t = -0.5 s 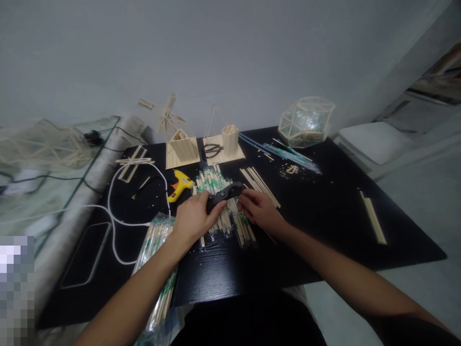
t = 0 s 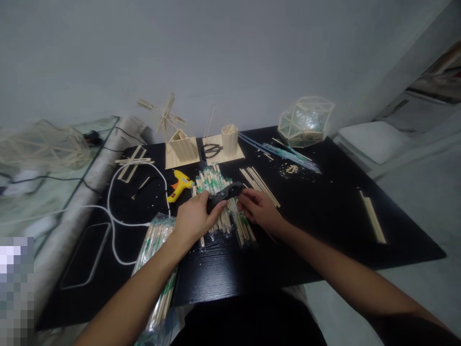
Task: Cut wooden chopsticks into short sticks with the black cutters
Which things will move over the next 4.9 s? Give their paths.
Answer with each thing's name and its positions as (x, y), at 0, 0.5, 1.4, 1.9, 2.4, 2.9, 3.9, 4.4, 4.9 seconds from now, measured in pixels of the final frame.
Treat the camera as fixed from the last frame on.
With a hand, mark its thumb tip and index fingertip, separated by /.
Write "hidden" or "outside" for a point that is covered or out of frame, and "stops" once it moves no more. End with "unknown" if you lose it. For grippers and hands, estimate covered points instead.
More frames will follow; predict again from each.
black cutters: (225, 193) (214, 185) (179, 175) (185, 176) (195, 171) (222, 167) (247, 170) (243, 171) (243, 172)
single wooden chopstick: (257, 219) (255, 217) (229, 203) (219, 204) (226, 202) (243, 201) (251, 196) stops
single wooden chopstick: hidden hidden (262, 205) (260, 200) (248, 195) (245, 202) (252, 197) stops
left hand: (223, 202)/(210, 203) (213, 193)/(204, 201) (200, 184)/(199, 188) (204, 185)/(201, 193) (213, 184)/(210, 189) (239, 182)/(233, 184) (257, 182)/(252, 184) stops
right hand: (237, 194)/(240, 205) (238, 196)/(231, 190) (272, 207)/(277, 209) (276, 215)/(274, 216) (261, 212)/(254, 214) (250, 213)/(244, 213) (250, 202)/(252, 207) stops

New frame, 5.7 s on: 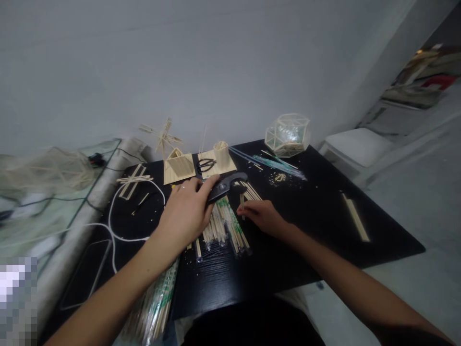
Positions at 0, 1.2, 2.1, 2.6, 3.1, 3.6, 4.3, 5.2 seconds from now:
black cutters: (225, 185) (232, 195) (229, 197) (211, 199) (221, 205) (216, 202) (218, 202) (221, 204)
single wooden chopstick: (242, 204) (243, 207) (242, 208) (249, 210) (242, 214) stops
single wooden chopstick: (243, 206) (244, 208) (243, 209) (249, 212) (245, 215) (234, 213) (234, 213) (238, 215)
left hand: (211, 199)/(216, 176) (222, 207)/(223, 186) (198, 209)/(217, 190) (197, 206)/(200, 198) (217, 211)/(214, 219) (213, 206)/(209, 217) (216, 206)/(209, 218) (216, 210)/(212, 217)
right hand: (239, 211)/(239, 216) (238, 211)/(239, 217) (237, 212)/(238, 217) (246, 215)/(244, 211) (234, 199)/(239, 212) (225, 201)/(227, 210) (227, 201)/(231, 214) (228, 204)/(231, 215)

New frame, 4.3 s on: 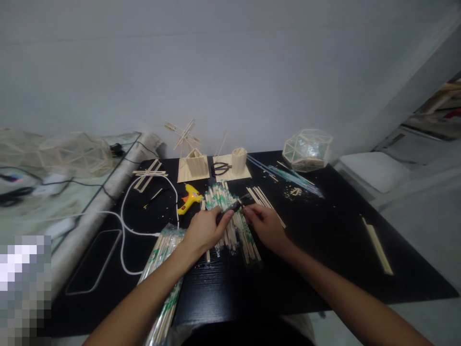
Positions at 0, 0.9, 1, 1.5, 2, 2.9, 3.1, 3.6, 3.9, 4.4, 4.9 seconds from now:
black cutters: (233, 208) (237, 210) (236, 210) (238, 217) (238, 212) (242, 218) (241, 217) (231, 209) (232, 209) (225, 202) (221, 202)
single wooden chopstick: (251, 221) (255, 224) (255, 225) (263, 238) (262, 237) (267, 259) (274, 260) (279, 243) (311, 186) (285, 212) (259, 222)
left hand: (231, 212)/(221, 222) (232, 216)/(225, 222) (232, 216)/(226, 221) (232, 221)/(229, 222) (232, 217)/(223, 227) (236, 220)/(226, 237) (235, 219)/(223, 235) (228, 211)/(216, 228) (229, 211)/(215, 228) (222, 204)/(212, 222) (220, 202)/(211, 220)
right hand: (244, 208)/(247, 222) (247, 212)/(247, 223) (247, 213)/(247, 223) (250, 220)/(253, 231) (249, 216)/(248, 225) (248, 227)/(242, 214) (249, 225)/(242, 213) (256, 212)/(250, 193) (302, 167)/(307, 155) (275, 186)/(278, 177) (244, 203)/(246, 192)

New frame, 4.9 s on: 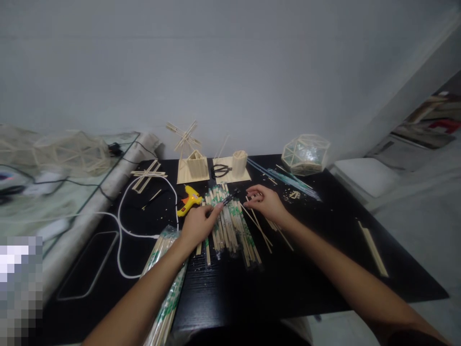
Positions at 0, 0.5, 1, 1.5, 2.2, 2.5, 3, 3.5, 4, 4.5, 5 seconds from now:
black cutters: (221, 204) (231, 206) (238, 213) (238, 212) (238, 211) (237, 212) (237, 212) (220, 194) (222, 196) (223, 199) (226, 200)
single wooden chopstick: (259, 224) (258, 246) (261, 246) (261, 246) (261, 244) (261, 243) (261, 242) (264, 230) (254, 230) hidden hidden
left hand: (221, 204)/(211, 222) (228, 213)/(218, 214) (231, 219)/(225, 213) (231, 219)/(222, 215) (231, 219)/(221, 212) (231, 219)/(222, 213) (232, 219)/(219, 222) (214, 200)/(216, 219) (217, 202)/(215, 220) (220, 203)/(217, 220) (222, 204)/(216, 222)
right hand: (244, 205)/(247, 194) (242, 218)/(245, 217) (243, 221)/(246, 216) (245, 221)/(246, 218) (245, 220)/(247, 217) (245, 220)/(247, 216) (245, 220)/(247, 217) (250, 208)/(250, 202) (248, 216)/(253, 198) (250, 223)/(260, 202) (267, 214)/(267, 206)

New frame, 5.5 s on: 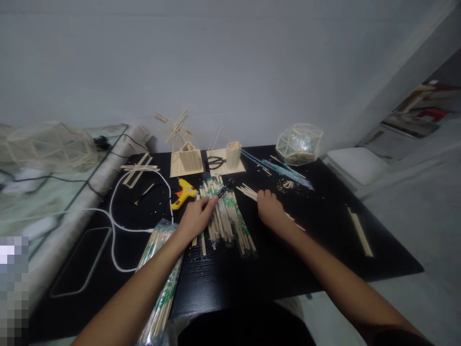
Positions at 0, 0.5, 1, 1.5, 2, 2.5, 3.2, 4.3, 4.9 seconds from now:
black cutters: (220, 192) (223, 193) (223, 193) (224, 193) (224, 193) (225, 194) (224, 194) (212, 181) (210, 181)
bunch of bare wooden chopsticks: (264, 203) (284, 179) (275, 195) (267, 202) (263, 206) (262, 203) stops
left hand: (216, 197)/(211, 214) (217, 198)/(211, 214) (218, 199)/(210, 214) (218, 199)/(210, 214) (219, 199)/(210, 214) (220, 200)/(211, 215) (220, 200)/(211, 215) (208, 191)/(210, 203) (206, 192)/(209, 204)
right hand: (265, 203)/(260, 198) (269, 171)/(276, 189) (266, 176)/(273, 191) (254, 181)/(256, 189) (252, 187)/(254, 182) (244, 213)/(248, 189) (244, 206)/(246, 189) (238, 213)/(234, 210) (226, 192)/(224, 190)

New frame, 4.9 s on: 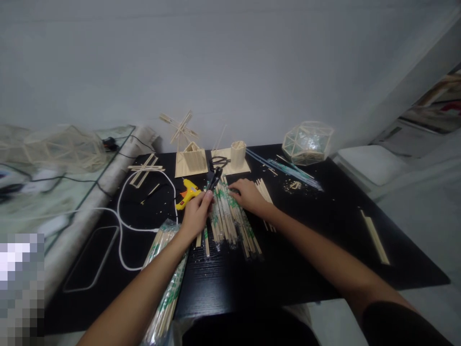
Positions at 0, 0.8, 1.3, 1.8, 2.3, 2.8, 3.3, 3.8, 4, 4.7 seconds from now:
black cutters: (214, 182) (215, 182) (216, 181) (218, 182) (217, 181) (216, 181) (217, 182) (217, 182) (217, 182) (213, 191)
plastic-wrapped chopstick pair: (246, 229) (246, 229) (246, 229) (246, 229) (246, 229) (247, 209) (257, 184) (258, 186) (257, 184) (233, 212)
left hand: (210, 192)/(213, 204) (211, 192)/(213, 205) (211, 193)/(213, 205) (213, 193)/(214, 205) (212, 193)/(213, 205) (212, 193)/(213, 205) (213, 193)/(213, 206) (213, 193)/(213, 206) (213, 193)/(213, 206) (223, 201)/(220, 204)
right hand: (230, 193)/(229, 190) (225, 183)/(225, 185) (277, 158)/(275, 157) (301, 156)/(298, 154) (243, 206)/(240, 198) (241, 190)/(246, 193) (255, 174)/(256, 172) (256, 182)/(255, 180) (255, 183)/(254, 181) (236, 216)/(239, 225)

